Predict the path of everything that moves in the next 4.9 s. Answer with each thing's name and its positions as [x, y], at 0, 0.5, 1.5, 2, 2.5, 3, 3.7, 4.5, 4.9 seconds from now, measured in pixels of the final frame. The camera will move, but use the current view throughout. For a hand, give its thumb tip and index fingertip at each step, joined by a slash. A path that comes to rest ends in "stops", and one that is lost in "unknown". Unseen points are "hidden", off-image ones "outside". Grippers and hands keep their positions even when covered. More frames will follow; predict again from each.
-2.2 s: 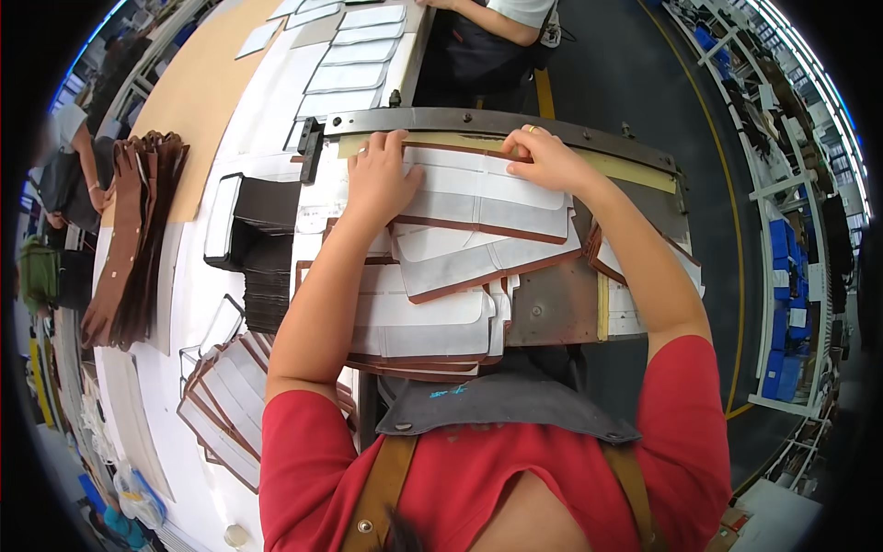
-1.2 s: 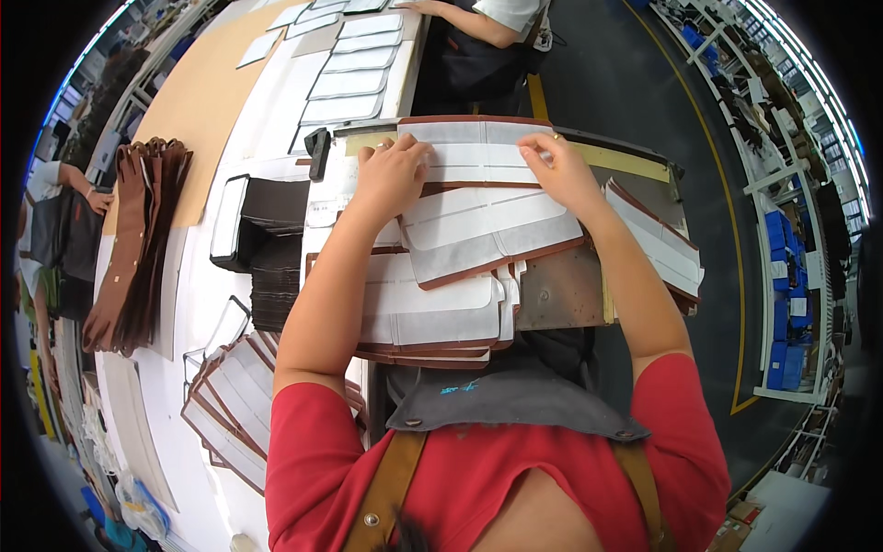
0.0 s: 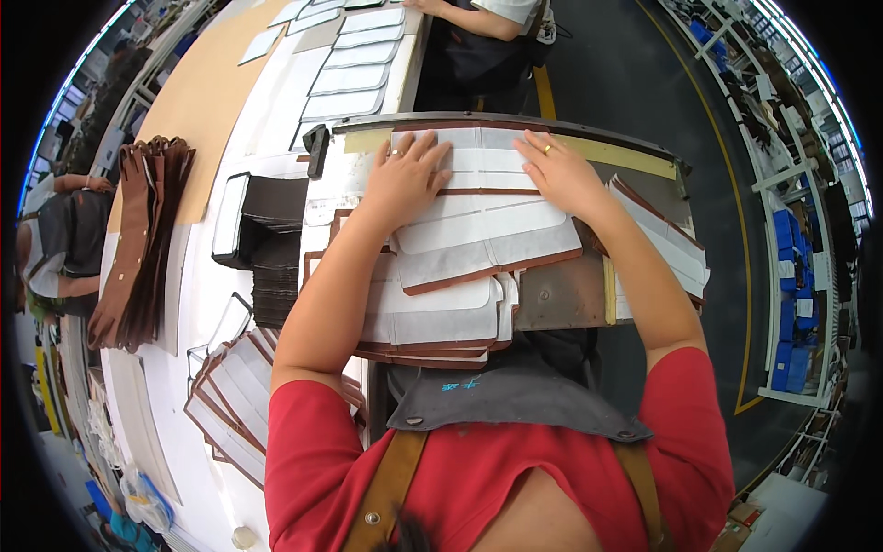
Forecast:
white panel with brown leather edges: [479, 157] [483, 158] [472, 161] [479, 161] [642, 202] [665, 241] stops
white panel with brown leather edges: [487, 240] [487, 240] [487, 240] [487, 240] [509, 236] [497, 221] [468, 159] [477, 155] [424, 174]
left hand: [441, 171]/[440, 144] [443, 165]/[443, 136] [428, 152]/[415, 118] [425, 153]/[403, 131] [433, 199]/[431, 179] [416, 168]/[417, 162] [426, 161]/[417, 137] [421, 167]/[415, 147] [392, 152]/[385, 133]
right hand: [527, 164]/[519, 141] [524, 168]/[520, 142] [449, 140]/[430, 129] [560, 151]/[568, 153] [722, 215]/[720, 221] [580, 196]/[572, 180] [529, 166]/[528, 140] [534, 171]/[525, 145] [480, 159]/[476, 136]

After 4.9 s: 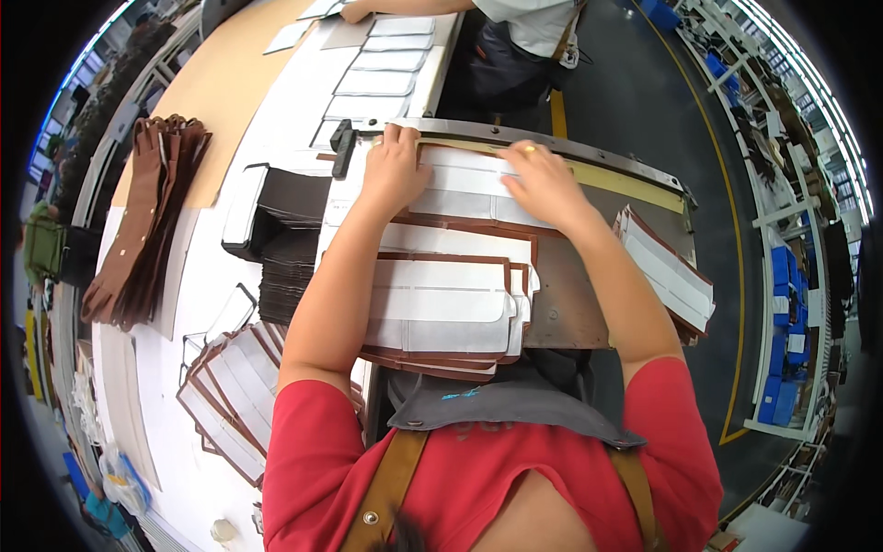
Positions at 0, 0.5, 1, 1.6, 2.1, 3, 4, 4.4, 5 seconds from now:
white panel with brown leather edges: [466, 186] [481, 191] [497, 192] [498, 168] [495, 184] [498, 187] [502, 175] [502, 179] [493, 182]
left hand: [419, 160]/[415, 140] [428, 171]/[425, 160] [448, 143]/[445, 145] [455, 178]/[455, 157] [453, 178]/[468, 160] [450, 177]/[467, 161] [469, 177]/[478, 155] [468, 181]/[479, 160] [441, 170]/[434, 136]
right hand: [505, 177]/[504, 155] [474, 173]/[476, 160] [508, 158]/[515, 162] [508, 184]/[503, 201] [524, 214]/[508, 204] [499, 234]/[474, 218] [554, 192]/[536, 169] [554, 195]/[536, 169] [473, 158]/[463, 142]

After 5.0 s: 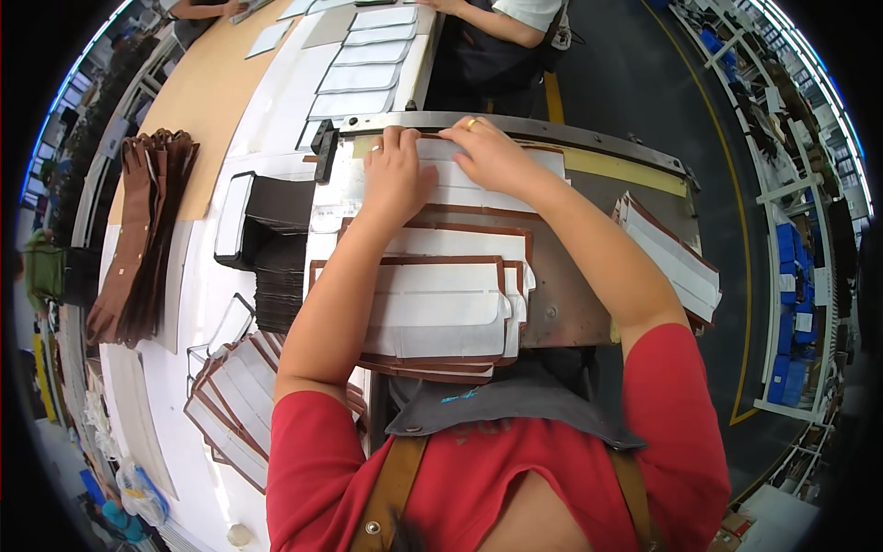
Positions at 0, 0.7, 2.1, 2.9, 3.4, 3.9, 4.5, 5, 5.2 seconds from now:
white panel with brown leather edges: [477, 179] [481, 182] [679, 264] stops
white panel with brown leather edges: [417, 309] [417, 309] [417, 309] [490, 177] [504, 166] [539, 125] [553, 149] [442, 70] [463, 165]
white panel with brown leather edges: [448, 243] [448, 243] [475, 245] [550, 279] [550, 279] [562, 237] [562, 233] [562, 249] [565, 268]
left hand: [426, 167]/[415, 132] [424, 169]/[421, 140] [445, 239]/[442, 222] [477, 320]/[486, 299] [481, 275]/[493, 265] [507, 259]/[514, 242] [536, 253]/[534, 240] [552, 290]/[543, 278] [550, 317]/[540, 307]
right hand: [457, 151]/[446, 136] [524, 162]/[511, 152] [541, 241]/[546, 221] [558, 123]/[555, 121] [570, 113]/[571, 107] [582, 43]/[577, 43] [584, 30]/[578, 26] [577, 26]/[567, 20] [526, 120]/[523, 118]

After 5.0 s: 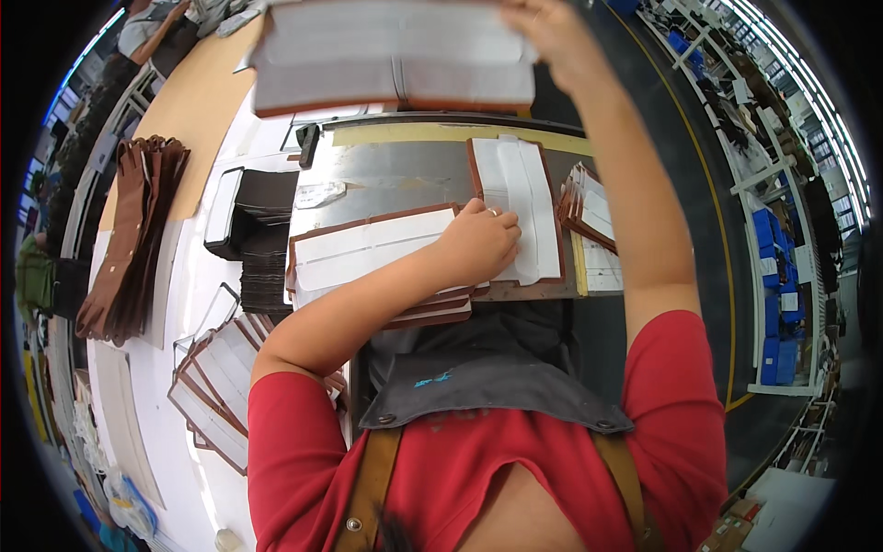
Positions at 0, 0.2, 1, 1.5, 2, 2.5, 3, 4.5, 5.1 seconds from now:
white panel with brown leather edges: [395, 52] [424, 149] [443, 155] [444, 156] [444, 162] [441, 162] [437, 171] [427, 162] [436, 154]
white panel with brown leather edges: [516, 210] [520, 224] [516, 233] stops
left hand: [513, 251]/[504, 243] [513, 274]/[503, 267] [405, 160]/[399, 135] [404, 160]/[398, 138] [402, 163]/[397, 142] [397, 158]/[393, 145] [381, 157]/[375, 138] [408, 171]/[412, 152] [413, 158]/[415, 136]
right hand: [504, 17]/[497, 14] [478, 110]/[476, 110] [494, 158]/[501, 136] [494, 159]/[495, 139] [497, 165]/[493, 143] [498, 166]/[492, 146] [401, 149]/[391, 136] [473, 171]/[474, 188] [479, 157]/[474, 139]

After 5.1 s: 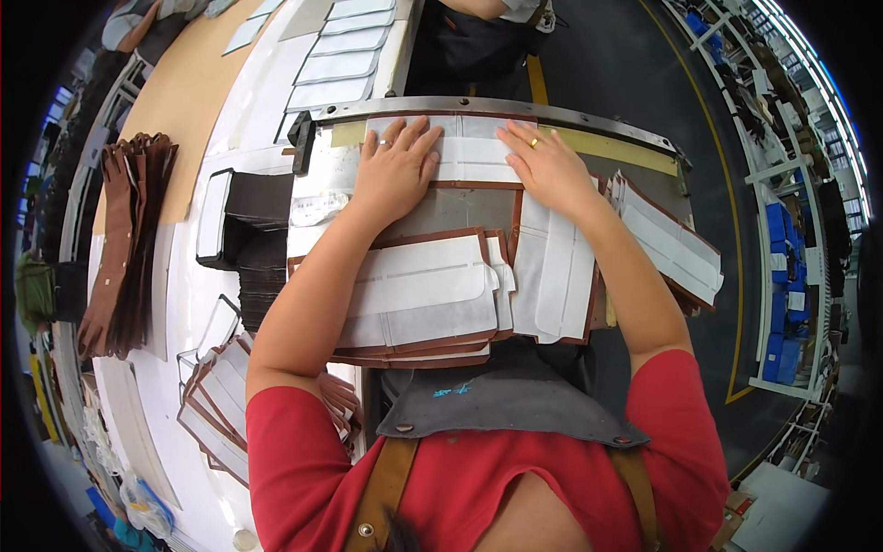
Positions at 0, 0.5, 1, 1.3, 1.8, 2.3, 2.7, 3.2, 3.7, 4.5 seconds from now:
white panel with brown leather edges: [459, 150] [458, 155] [456, 160] [450, 161] [464, 160] [647, 214] [654, 233] [643, 225] [643, 232] [679, 253]
white panel with brown leather edges: [555, 262] [555, 262] [555, 262] [555, 262] [555, 262] [555, 262] [559, 254] [545, 222] [476, 197] [478, 164]
left hand: [433, 155]/[435, 127] [431, 160]/[437, 133] [412, 154]/[411, 124] [405, 152]/[391, 127] [405, 150]/[386, 121] [483, 212]/[498, 202] [520, 222]/[540, 208] [493, 200]/[504, 181] [439, 180]/[435, 165] [414, 166]/[403, 148]
right hand: [510, 156]/[503, 133] [511, 161]/[502, 135] [431, 133]/[423, 119] [454, 137]/[444, 127] [546, 155]/[557, 161] [732, 232]/[729, 230] [725, 250]/[727, 247] [708, 230]/[715, 214] [510, 207]/[507, 189] [600, 207]/[596, 194]

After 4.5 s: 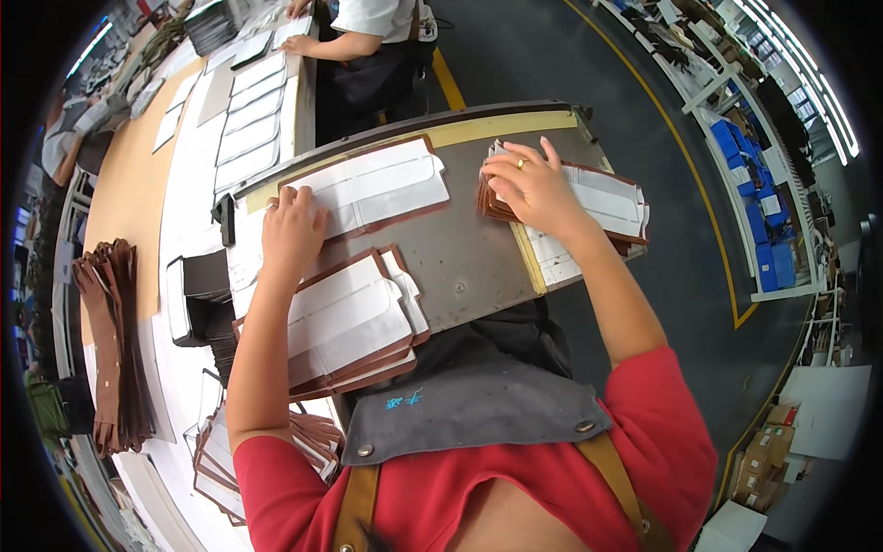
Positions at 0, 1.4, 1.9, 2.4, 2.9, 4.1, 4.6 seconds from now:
white panel with brown leather edges: [579, 197] [524, 180] stops
left hand: [321, 209]/[308, 197] [323, 202]/[317, 179] [320, 205]/[313, 183] [314, 204]/[310, 191] [311, 203]/[303, 176] [326, 206]/[326, 185] [340, 197]/[338, 171]
right hand: [494, 185]/[491, 175] [423, 173]/[412, 149] [422, 184]/[412, 161] [369, 179]/[356, 175] [452, 164]/[445, 144] [397, 183]/[393, 168] [419, 161]/[408, 141]

